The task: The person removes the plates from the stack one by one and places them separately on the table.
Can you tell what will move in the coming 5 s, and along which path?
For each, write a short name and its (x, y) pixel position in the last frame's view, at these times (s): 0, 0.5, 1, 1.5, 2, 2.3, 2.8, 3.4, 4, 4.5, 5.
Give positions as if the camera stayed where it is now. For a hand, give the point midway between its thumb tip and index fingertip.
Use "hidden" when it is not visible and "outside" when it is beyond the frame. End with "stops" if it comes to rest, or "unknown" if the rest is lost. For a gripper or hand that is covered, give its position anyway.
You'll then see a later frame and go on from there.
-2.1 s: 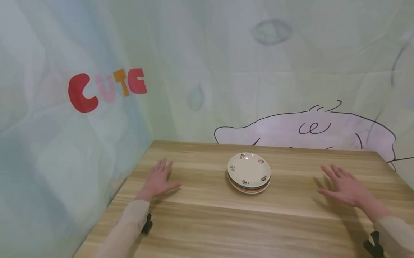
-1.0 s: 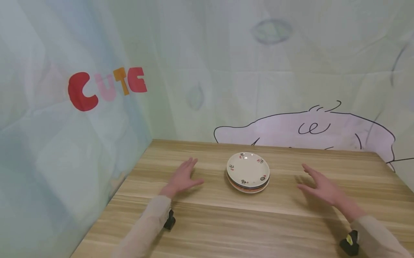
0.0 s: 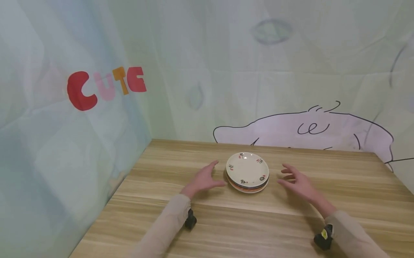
cream plate with floral motifs: (247, 169) (247, 169) (247, 169) (247, 169) (248, 169) (249, 169) (251, 170) (253, 171) (254, 171) (259, 169) (273, 162)
left hand: (214, 171) (220, 171) (223, 171) (225, 172) stops
right hand: (272, 170) (266, 169) (261, 171) (258, 171) (256, 169) (256, 169) (259, 168) (262, 168) (263, 167) (269, 165) (283, 161)

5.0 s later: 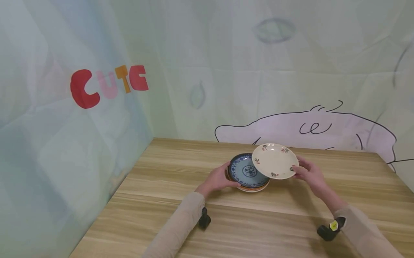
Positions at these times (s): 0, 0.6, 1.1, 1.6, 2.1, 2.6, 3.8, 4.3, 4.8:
cream plate with floral motifs: (275, 161) (291, 162) (297, 169) (297, 174) (296, 177) stops
right hand: (285, 160) (300, 163) (307, 169) (306, 175) (305, 179) (306, 179) (308, 177) (297, 170) (282, 165)

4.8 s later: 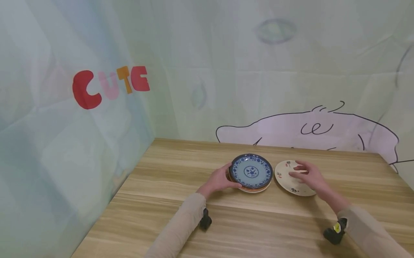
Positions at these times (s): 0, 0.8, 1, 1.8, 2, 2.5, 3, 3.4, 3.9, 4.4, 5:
blue patterned plate: (251, 171) (251, 171) (251, 171) (251, 171) (252, 171) (253, 172) (256, 173) (259, 173) (259, 173) (265, 170) (281, 165)
right hand: (283, 165) (263, 167) (260, 168) (259, 169) (259, 170) (262, 169) (265, 168) (268, 168) (269, 167) (274, 166) (293, 162)

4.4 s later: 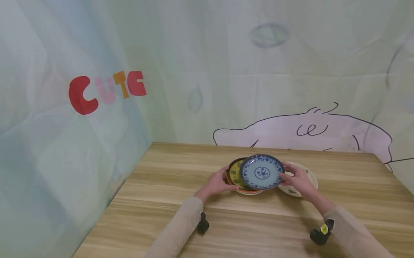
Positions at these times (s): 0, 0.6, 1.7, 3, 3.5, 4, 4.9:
blue patterned plate: (262, 172) (278, 166) (316, 171) (343, 180) (344, 183) stops
right hand: (271, 167) (289, 163) (328, 172) (357, 185) (357, 188) (355, 190) (363, 191)

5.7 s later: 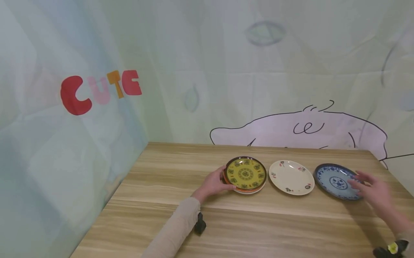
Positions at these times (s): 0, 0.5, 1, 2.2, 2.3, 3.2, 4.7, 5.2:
right hand: (342, 174) (318, 161) (292, 158) (262, 168) (260, 169) (253, 172) (256, 171) (260, 171)

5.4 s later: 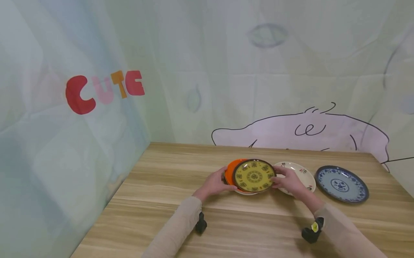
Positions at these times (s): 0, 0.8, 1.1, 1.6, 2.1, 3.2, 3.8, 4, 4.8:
yellow patterned plate: (254, 176) (272, 177) (281, 181) (295, 188) (305, 203) (309, 224) (307, 224) stops
right hand: (263, 172) (281, 174) (290, 176) (304, 182) (315, 194) (316, 210) (313, 210) (312, 209) (310, 210)

